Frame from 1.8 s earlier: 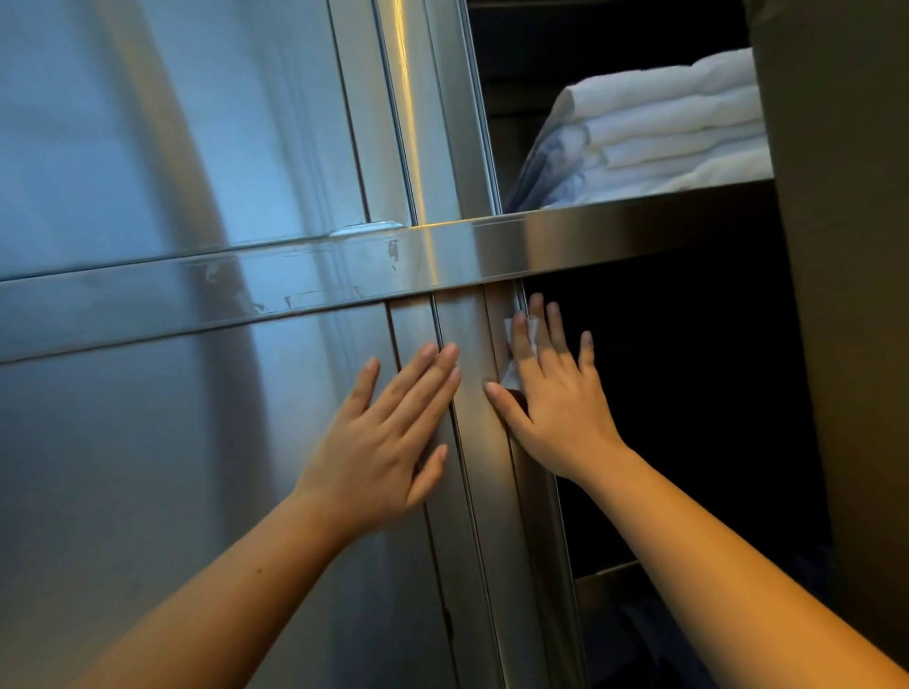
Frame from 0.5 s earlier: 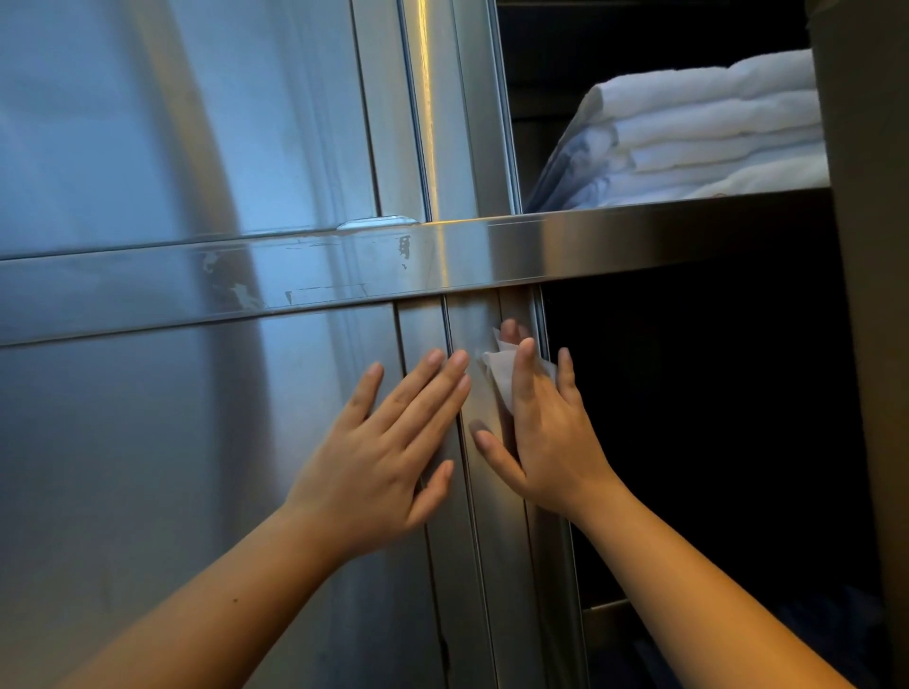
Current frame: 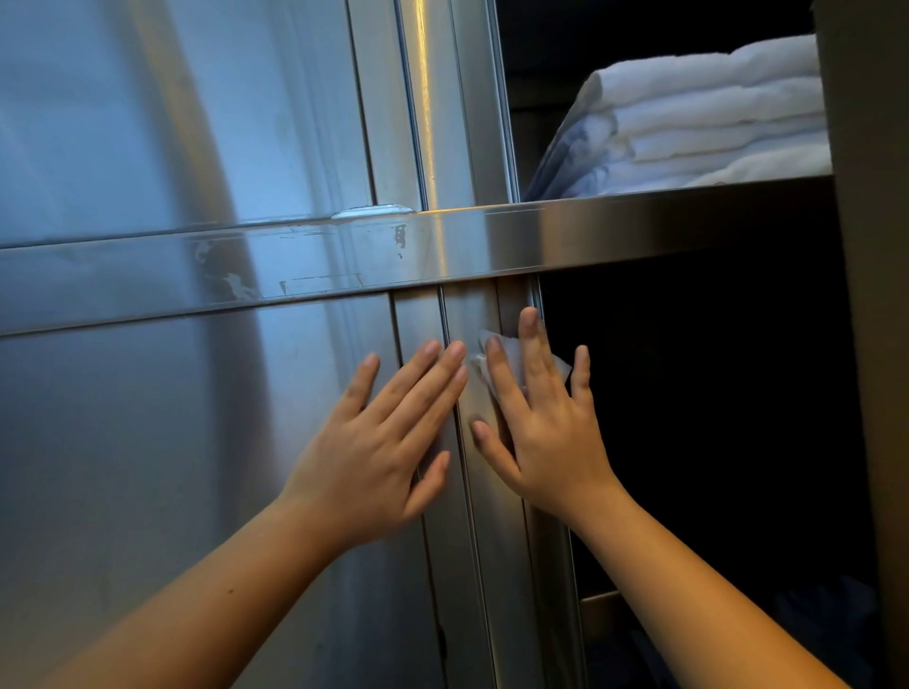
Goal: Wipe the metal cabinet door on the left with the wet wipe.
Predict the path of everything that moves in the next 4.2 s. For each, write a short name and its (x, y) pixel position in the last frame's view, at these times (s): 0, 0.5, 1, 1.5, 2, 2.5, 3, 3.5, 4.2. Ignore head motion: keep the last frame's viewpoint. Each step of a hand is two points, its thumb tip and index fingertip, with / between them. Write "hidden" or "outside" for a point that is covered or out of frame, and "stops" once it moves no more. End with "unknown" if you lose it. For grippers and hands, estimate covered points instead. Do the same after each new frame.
white wet wipe: (517, 365) (519, 372) (515, 383) (506, 335) (509, 354) (512, 369) (506, 330) (518, 429) (522, 459)
left hand: (445, 442)/(454, 361) (444, 442)/(456, 360) (444, 440)/(455, 361) (444, 441)/(453, 362) (445, 440)/(454, 361) (447, 442)/(455, 361) (440, 441)/(448, 364) (452, 539)/(461, 461) (459, 551)/(462, 466)
right hand: (473, 405)/(496, 330) (485, 410)/(506, 346) (486, 450)/(504, 376) (469, 415)/(490, 330) (471, 432)/(493, 349) (470, 443)/(495, 362) (458, 407)/(484, 321) (482, 497)/(502, 418) (477, 533)/(505, 445)

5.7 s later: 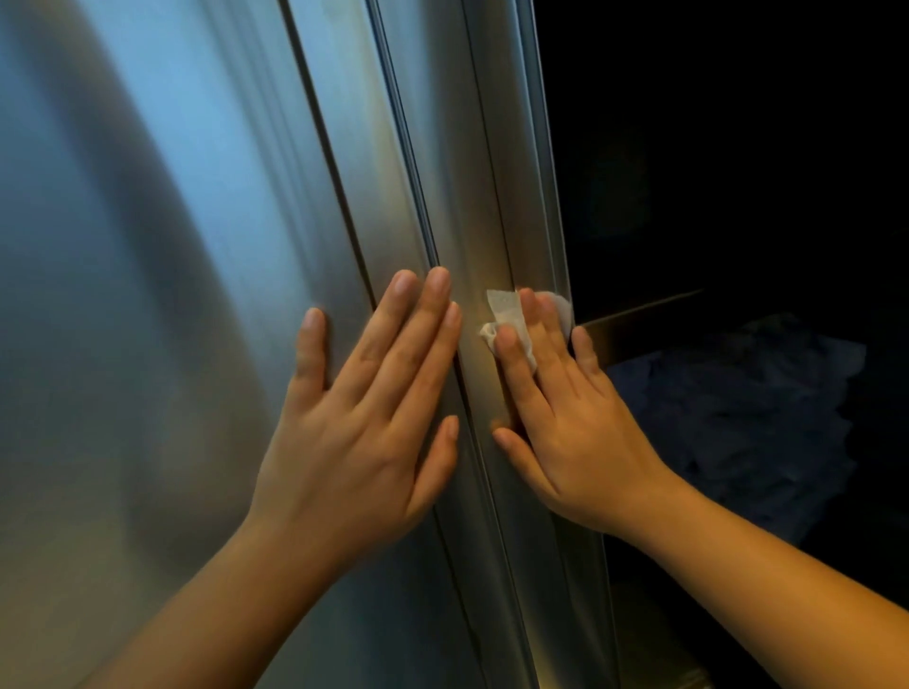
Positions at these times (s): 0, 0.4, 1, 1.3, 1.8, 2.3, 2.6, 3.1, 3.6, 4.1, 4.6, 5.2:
white wet wipe: (524, 321) (543, 425) (542, 435) (570, 567) (579, 639) (575, 621) outside (589, 684) (590, 669) (554, 455) (495, 120) outside
left hand: (448, 394)/(439, 292) (472, 516)/(476, 427) (485, 555)/(485, 470) (502, 629)/(501, 540) outside/(535, 638) outside/(538, 664) outside/(535, 678) outside/(533, 685) outside/(526, 642) (458, 545)/(484, 457) (378, 263)/(415, 155) outside
right hand: (491, 406)/(509, 311) (504, 504)/(532, 416) (499, 516)/(522, 431) (539, 644)/(559, 555) outside/(568, 627) outside/(568, 607) outside outside/(578, 672) outside/(579, 660) (514, 532)/(538, 444) (440, 227)/(474, 119) outside

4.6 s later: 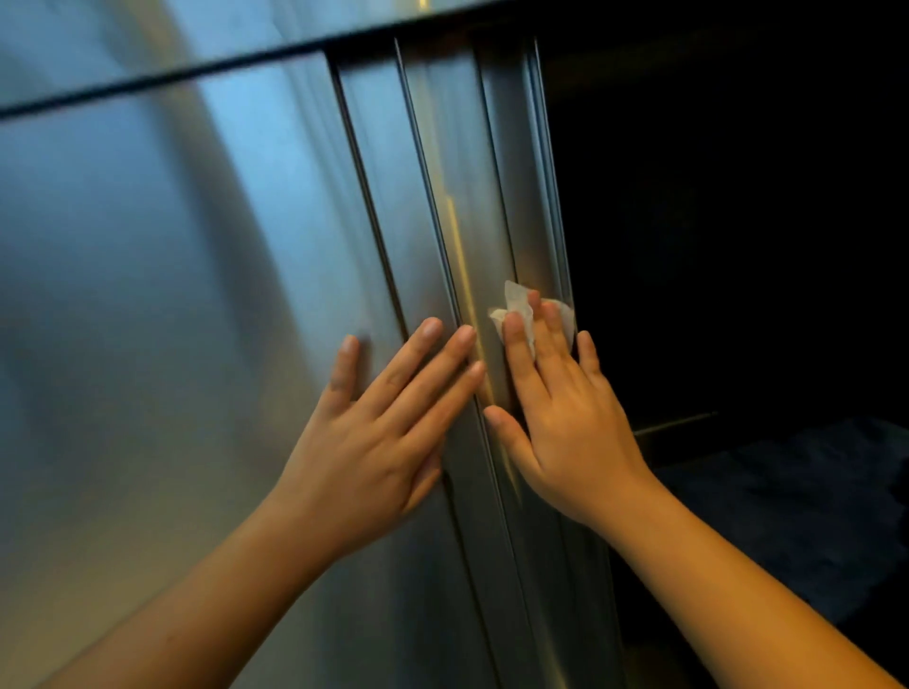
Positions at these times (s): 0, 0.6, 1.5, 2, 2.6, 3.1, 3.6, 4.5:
white wet wipe: (531, 315) (503, 152) (421, 101) (430, 123) (421, 109) (419, 116) (428, 126) (460, 247)
left hand: (441, 431)/(470, 350) (331, 257)/(369, 170) (317, 251)/(341, 160) (321, 252)/(343, 156) (322, 250)/(343, 154) (322, 250)/(343, 155) (324, 250)/(343, 154) (360, 336)/(358, 248)
right hand: (487, 396)/(516, 309) (450, 244)/(482, 148) (357, 203)/(378, 89) (362, 212)/(384, 101) (358, 211)/(393, 64) (355, 209)/(433, 72) (359, 215)/(391, 100) (392, 356)/(420, 233)

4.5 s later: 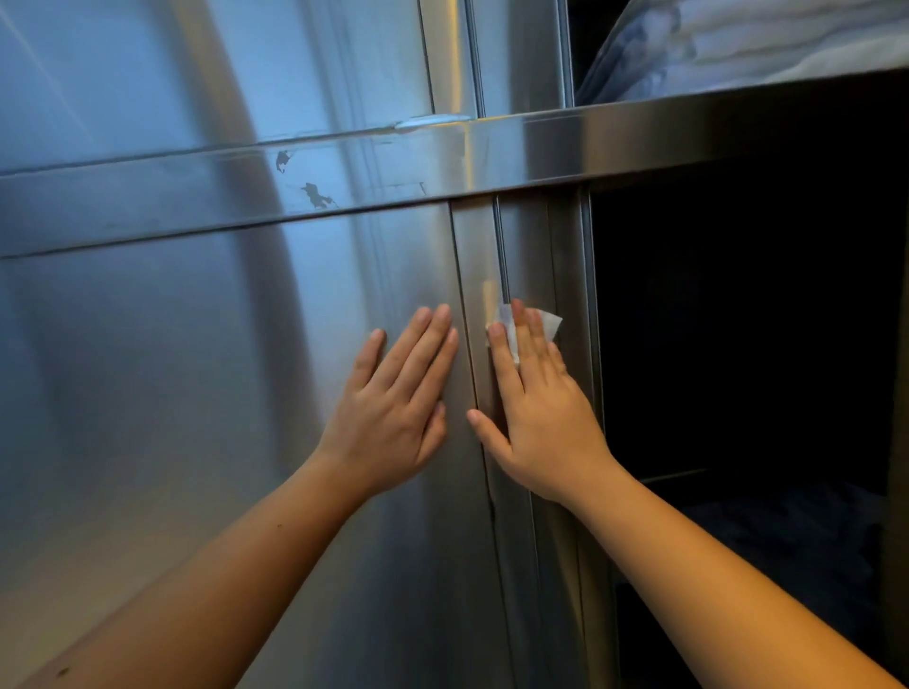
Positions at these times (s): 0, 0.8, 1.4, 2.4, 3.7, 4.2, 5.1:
white wet wipe: (523, 328) (530, 413) (526, 368) (531, 418) (552, 622) (547, 576) outside
left hand: (443, 389)/(446, 323) (452, 422)/(453, 354) (453, 449)/(454, 385) (459, 490)/(454, 426) (486, 581)/(481, 525) (499, 615)/(492, 553) outside
right hand: (462, 405)/(493, 316) (481, 478)/(505, 399) (475, 435)/(499, 354) (485, 469)/(510, 405) (521, 664)/(534, 602) (515, 623)/(528, 560) outside

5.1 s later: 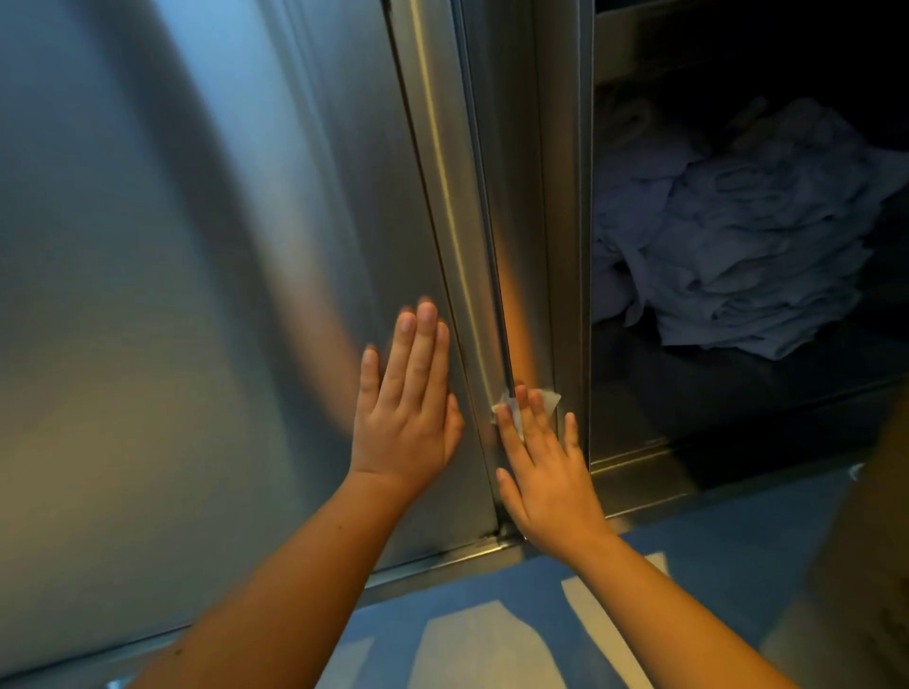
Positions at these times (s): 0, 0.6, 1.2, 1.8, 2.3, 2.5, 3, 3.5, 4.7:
white wet wipe: (525, 409) (528, 426) (539, 500) (525, 394) (500, 198) (481, 13) outside outside outside
left hand: (449, 385)/(433, 315) (446, 386)/(433, 316) (448, 385)/(433, 317) (444, 392)/(436, 314) (374, 171)/(339, 35) outside outside outside outside
right hand: (499, 463)/(506, 388) (499, 471)/(510, 405) (516, 540)/(524, 478) (494, 441)/(509, 370) (454, 275)/(476, 178) (426, 118)/outside outside outside unknown

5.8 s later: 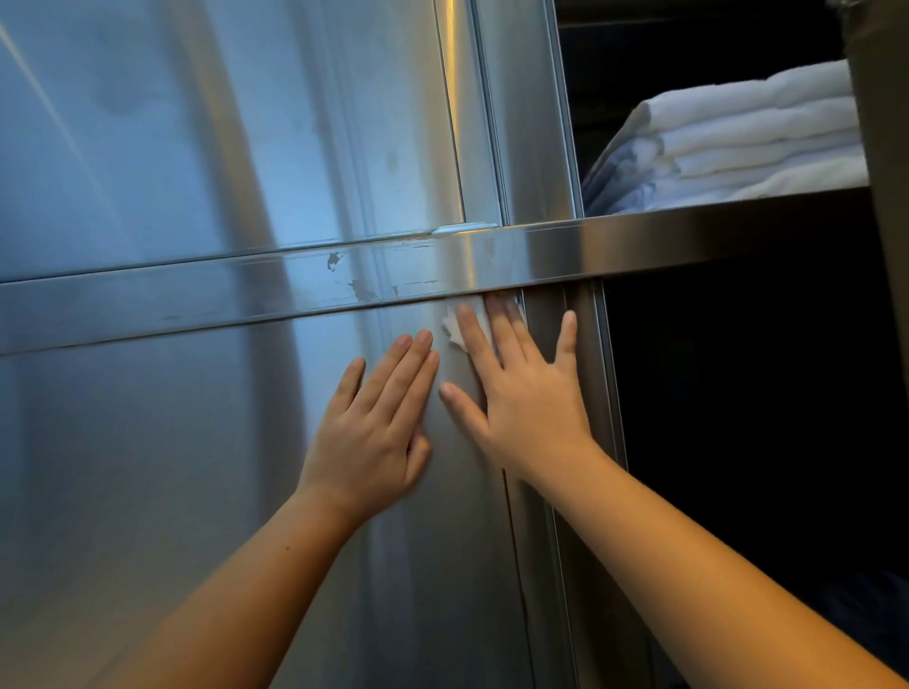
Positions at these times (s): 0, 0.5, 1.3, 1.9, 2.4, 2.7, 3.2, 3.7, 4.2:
white wet wipe: (480, 324) (481, 327) (485, 349) (499, 442) (503, 469) (506, 510) (506, 489) (530, 671) outside
left hand: (416, 412)/(426, 345) (418, 413)/(425, 347) (420, 451)/(420, 386) (436, 552)/(425, 479) (452, 589)/(437, 512) (453, 587)/(436, 511) (459, 582)/(437, 513) outside outside
right hand: (443, 379)/(466, 297) (444, 383)/(469, 303) (435, 421)/(472, 319) (459, 513)/(488, 419) (460, 535)/(492, 450) (466, 581)/(494, 487) (460, 559)/(494, 474) outside/(525, 659) outside

